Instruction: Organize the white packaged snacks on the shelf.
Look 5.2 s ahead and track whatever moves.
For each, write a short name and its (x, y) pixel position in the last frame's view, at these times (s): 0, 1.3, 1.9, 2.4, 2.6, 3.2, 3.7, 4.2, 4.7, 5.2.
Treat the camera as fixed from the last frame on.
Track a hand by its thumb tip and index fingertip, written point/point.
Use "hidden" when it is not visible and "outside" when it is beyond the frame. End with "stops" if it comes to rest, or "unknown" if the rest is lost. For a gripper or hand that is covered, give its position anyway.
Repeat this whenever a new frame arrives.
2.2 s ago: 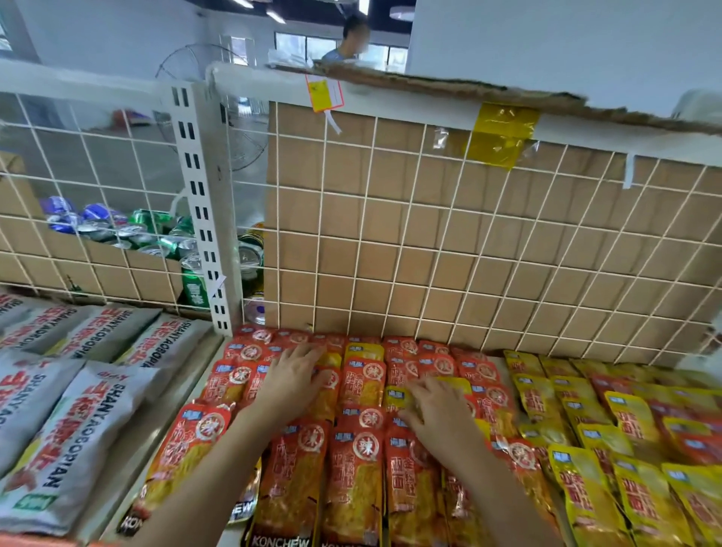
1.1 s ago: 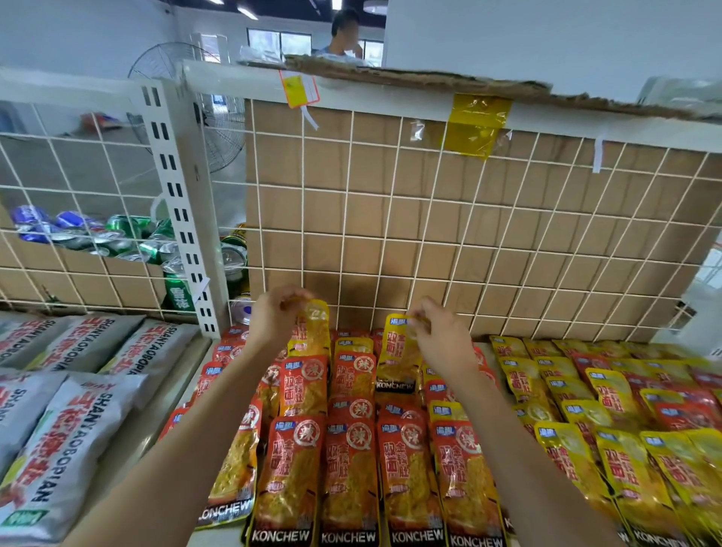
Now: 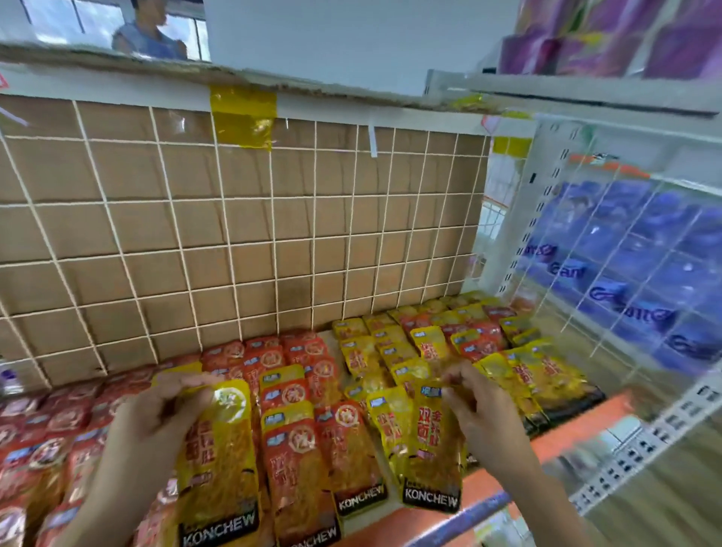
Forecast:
yellow Konchew snack packet: (217, 465) (423, 426) (425, 431) (421, 424) stops
yellow Konchew snack packet: (433, 445) (476, 407) (466, 410) stops
red Konchew snack packet: hidden (524, 336) (524, 336) (524, 336) (524, 336) (513, 338) (517, 320) (511, 305) (454, 398) (300, 533)
red Konchew snack packet: hidden (502, 333) (502, 333) (502, 333) (502, 333) (494, 334) (506, 313) (529, 309) (534, 373) (464, 417)
left hand: (212, 393)/(229, 386) (413, 375)/(425, 366) (432, 376)/(426, 365) (474, 341)/(470, 333) (483, 339)/(475, 326) (475, 338)/(471, 335) (460, 301)/(470, 304) (439, 278)/(456, 279) (381, 358)/(388, 352) (233, 478)/(250, 474)
right hand: (442, 389)/(444, 391) (462, 352)/(455, 350) (459, 350)/(449, 340) (513, 339)/(507, 326) (506, 332)/(494, 317) (489, 327)/(489, 321) (503, 288)/(506, 290) (537, 280)/(544, 277) (529, 334)/(535, 328) (453, 370)/(459, 365)

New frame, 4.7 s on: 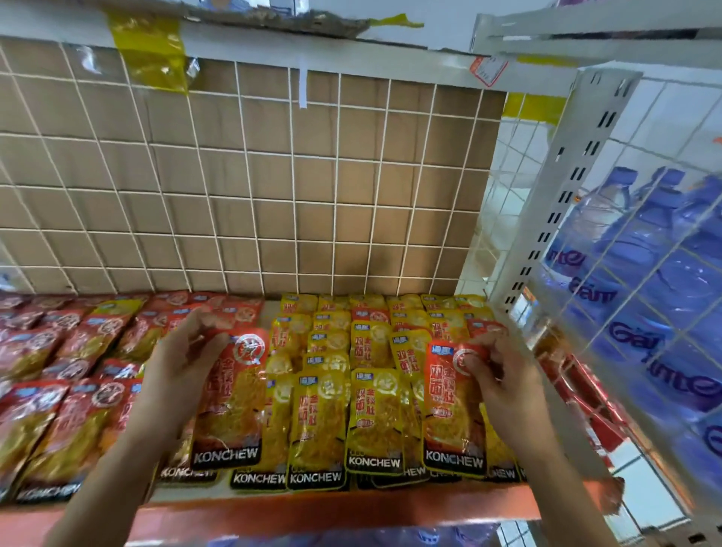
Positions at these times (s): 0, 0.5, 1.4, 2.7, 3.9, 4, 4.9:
red Konchew snack packet: (231, 399) (26, 480) outside outside hidden hidden hidden
red Konchew snack packet: (456, 408) (320, 433) (199, 425) (197, 435) stops
yellow Konchew snack packet: (117, 308) (117, 308) (117, 308) (117, 308) (112, 288) (106, 282) outside
yellow Konchew snack packet: (163, 370) (163, 370) (163, 370) (163, 370) (167, 341) (164, 334) (195, 401)
left hand: (231, 335)/(235, 330) (46, 408)/(49, 409) outside outside (103, 265)/(104, 267) (97, 253)/(98, 257) (2, 285)/outside
right hand: (464, 358)/(465, 351) (335, 373)/(328, 368) (228, 375)/(230, 368) (184, 374)/(190, 352) (189, 305)/(194, 307) (187, 293)/(193, 297) (233, 345)/(205, 345)

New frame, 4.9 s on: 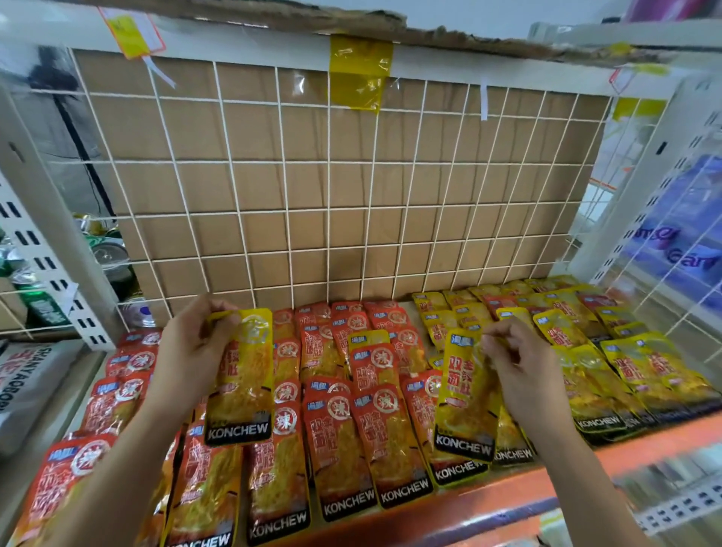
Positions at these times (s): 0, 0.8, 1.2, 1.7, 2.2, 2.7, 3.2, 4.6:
yellow Konchew snack packet: (240, 378) (407, 395) (544, 377) (674, 362) (690, 373) (696, 377) stops
yellow Konchew snack packet: (467, 395) (613, 433) (670, 397) (673, 371) (663, 378) (666, 382) stops
red Konchew snack packet: hidden hidden hidden hidden (560, 309) (556, 311) (552, 314) (565, 284)
red Konchew snack packet: hidden (598, 303) (598, 303) (598, 303) (598, 303) (598, 303) (595, 307) (620, 279)
left hand: (240, 314)/(239, 319) (376, 340)/(387, 344) (479, 331)/(495, 332) (594, 323)/(596, 321) (637, 359)/(618, 330) (578, 313)/(571, 307) (541, 310)/(533, 301) (549, 261)/(551, 261)
right hand: (482, 340)/(481, 342) (618, 374)/(620, 376) (669, 348)/(679, 347) (664, 326)/(666, 327) (650, 333)/(648, 331) (640, 309)/(632, 298) (598, 301)/(595, 299) (623, 254)/(629, 254)

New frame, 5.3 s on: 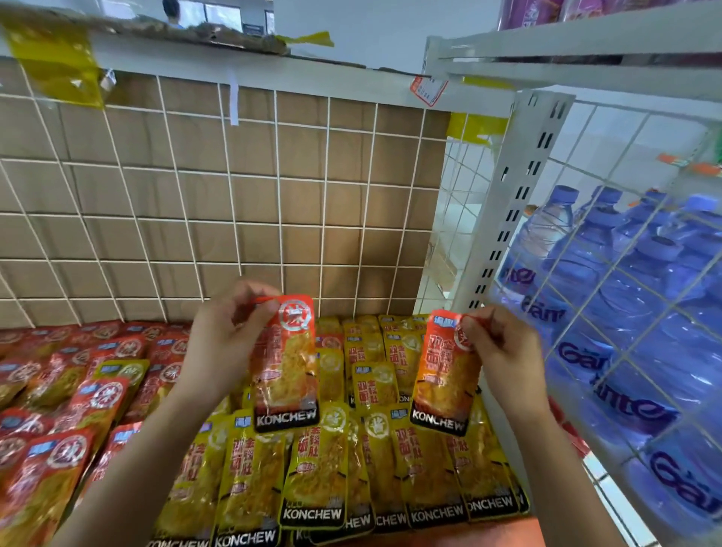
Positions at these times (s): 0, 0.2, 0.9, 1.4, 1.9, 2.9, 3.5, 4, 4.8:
red Konchew snack packet: (284, 363) (206, 413) outside outside outside outside stops
red Konchew snack packet: (447, 373) (419, 411) (207, 481) (1, 493) outside outside stops
yellow Konchew snack packet: (118, 369) (118, 369) (118, 369) (118, 369) (118, 369) (118, 369) (117, 371) (118, 348) (184, 385)
left hand: (280, 298)/(288, 299) (215, 340)/(222, 338) outside outside outside outside (54, 455)/(88, 390) (56, 455)/(87, 388) outside/(95, 396)
right hand: (463, 318)/(461, 323) (433, 352)/(430, 357) (255, 393)/(243, 399) (107, 400)/(93, 408) (8, 419)/outside (70, 399)/(89, 383) (133, 367)/(155, 359) (148, 321)/(162, 319) (249, 349)/(241, 351)

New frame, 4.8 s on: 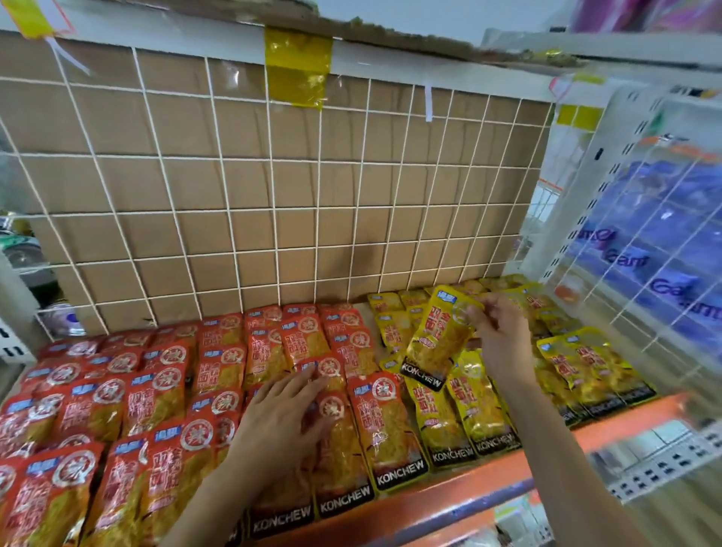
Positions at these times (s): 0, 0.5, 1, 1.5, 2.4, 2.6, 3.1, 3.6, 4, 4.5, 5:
yellow Konchew snack packet: (439, 336) (551, 376) (559, 379) (553, 381) (553, 381) (553, 381) (553, 381) (553, 381) hidden hidden hidden
red Konchew snack packet: (455, 303) (455, 303) (455, 303) (455, 303) (460, 302) (464, 301) (481, 273) (473, 293) (387, 384) (338, 433) (341, 447)
left hand: (338, 420)/(330, 362) (343, 394)/(337, 361) (402, 384)/(375, 368) (426, 366)/(401, 346) (450, 302)/(441, 301) (449, 297)/(448, 295) (453, 250)/(459, 252) (424, 259)/(434, 261) (350, 334)/(347, 336) (316, 382)/(309, 376) (279, 396)/(272, 369)
right hand: (469, 305)/(471, 306) (555, 333)/(557, 330) (548, 337)/(546, 331) (542, 333)/(536, 328) (519, 355)/(496, 345) (516, 353)/(497, 348) (518, 357)/(493, 344) (539, 356)/(494, 334) (509, 349)/(489, 326) (450, 363)/(433, 341) (412, 377)/(413, 350)

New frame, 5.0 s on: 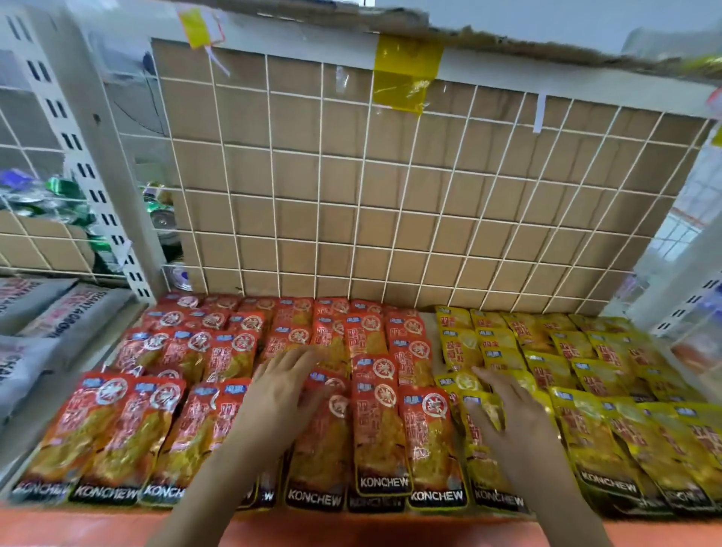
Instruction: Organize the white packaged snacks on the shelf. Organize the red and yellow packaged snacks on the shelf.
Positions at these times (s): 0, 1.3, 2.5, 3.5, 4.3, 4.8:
left hand: (328, 383)/(327, 356) (52, 440)/(42, 419) (133, 355)/(153, 319) (150, 354)/(159, 313) (134, 362)/(127, 318) (129, 363)/(120, 325)
right hand: (463, 401)/(470, 373) (299, 392)/(302, 349) (163, 336)/(186, 301) (181, 303)/(195, 307) (164, 325)/(175, 327) (162, 329)/(176, 331)

